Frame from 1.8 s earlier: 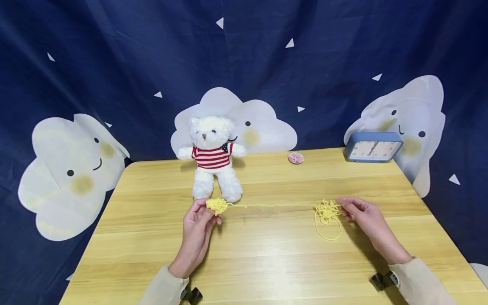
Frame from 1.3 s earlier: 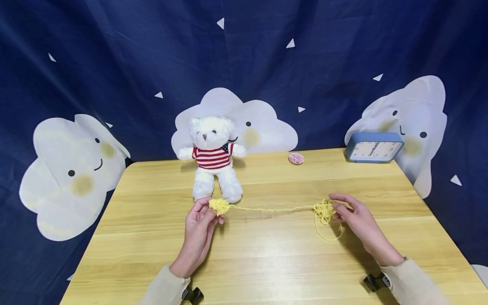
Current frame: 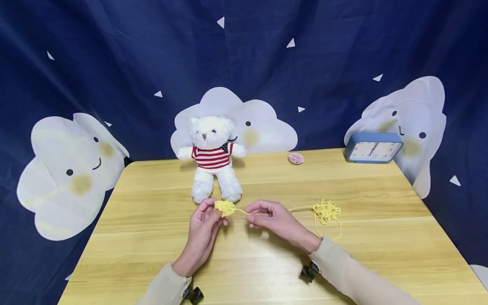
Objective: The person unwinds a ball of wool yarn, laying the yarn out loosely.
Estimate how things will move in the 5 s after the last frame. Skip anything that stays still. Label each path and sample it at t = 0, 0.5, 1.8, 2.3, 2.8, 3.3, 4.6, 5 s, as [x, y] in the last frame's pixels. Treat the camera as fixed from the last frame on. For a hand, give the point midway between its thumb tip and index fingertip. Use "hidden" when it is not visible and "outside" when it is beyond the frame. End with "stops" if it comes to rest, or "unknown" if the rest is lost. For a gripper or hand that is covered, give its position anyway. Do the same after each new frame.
yellow yarn ball: [225, 208] [221, 207] [215, 207] [218, 207] [222, 207] [223, 206] [221, 207] [219, 207]
right hand: [247, 216] [274, 210] [333, 196] [335, 207] [330, 201] [296, 200] [275, 211] [308, 201]

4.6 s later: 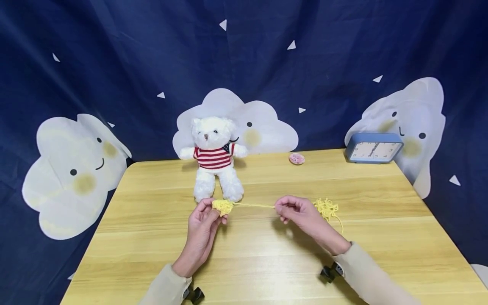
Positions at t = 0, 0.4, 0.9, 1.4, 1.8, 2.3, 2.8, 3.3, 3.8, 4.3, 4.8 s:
right hand: [276, 210] [309, 201] [336, 204] [332, 207] [332, 200] [303, 198] [255, 214] [264, 218] [296, 205] [315, 203] [330, 200]

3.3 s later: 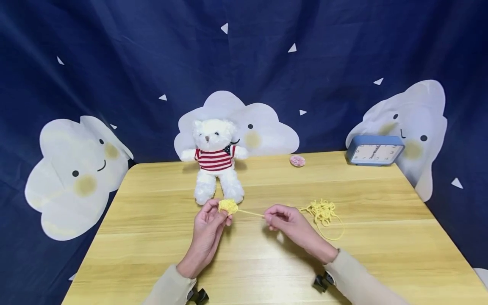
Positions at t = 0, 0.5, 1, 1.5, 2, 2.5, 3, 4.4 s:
yellow yarn ball: [228, 207] [227, 208] [222, 208] [218, 206] [215, 207] [220, 211] [226, 212] [225, 210]
right hand: [264, 220] [297, 207] [316, 206] [330, 203] [342, 196] [346, 199] [336, 206] [262, 222]

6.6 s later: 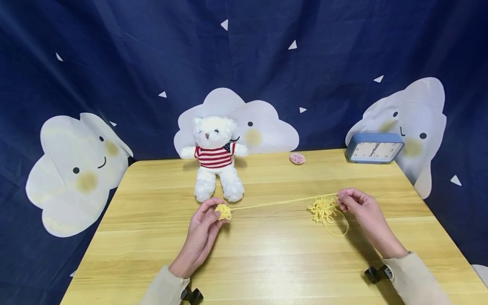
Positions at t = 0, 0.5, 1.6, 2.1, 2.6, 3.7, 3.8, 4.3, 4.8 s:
yellow yarn ball: [223, 211] [218, 210] [226, 207] [230, 209] [232, 216] [223, 210] [220, 209] [218, 212] [227, 208]
left hand: [220, 208] [213, 205] [222, 204] [227, 206] [230, 211] [217, 206] [215, 205] [215, 207] [224, 208]
right hand: [338, 196] [343, 197] [325, 197] [273, 208] [279, 208] [331, 204] [335, 203] [343, 199] [333, 205]

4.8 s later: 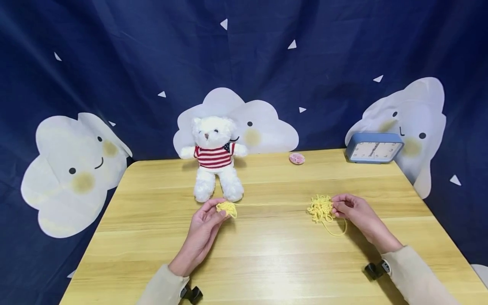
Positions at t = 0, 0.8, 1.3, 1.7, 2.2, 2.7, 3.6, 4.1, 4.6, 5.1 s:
yellow yarn ball: [226, 208] [233, 210] [234, 214] [229, 214] [224, 213] [219, 207] [221, 206] [230, 206] [232, 209] [225, 205]
left hand: [224, 208] [230, 211] [231, 217] [227, 217] [221, 212] [218, 207] [216, 207] [226, 208] [228, 210] [220, 207]
right hand: [333, 205] [290, 202] [264, 216] [283, 206] [304, 201] [324, 204] [337, 205] [290, 203] [258, 216] [277, 219]

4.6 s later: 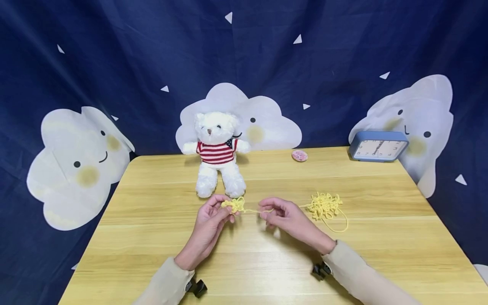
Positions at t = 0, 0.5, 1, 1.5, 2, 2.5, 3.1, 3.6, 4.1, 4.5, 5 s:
yellow yarn ball: [234, 205] [227, 201] [231, 203] [223, 211] [216, 202] [223, 206] [227, 205] [231, 204] [222, 207] [218, 205] [216, 204]
left hand: [230, 205] [223, 202] [226, 202] [222, 204] [216, 200] [214, 199] [222, 202] [224, 205] [220, 204] [215, 199] [217, 205]
right hand: [260, 212] [279, 216] [300, 203] [321, 194] [346, 193] [342, 196] [294, 199] [258, 215] [290, 212] [308, 205] [327, 197]

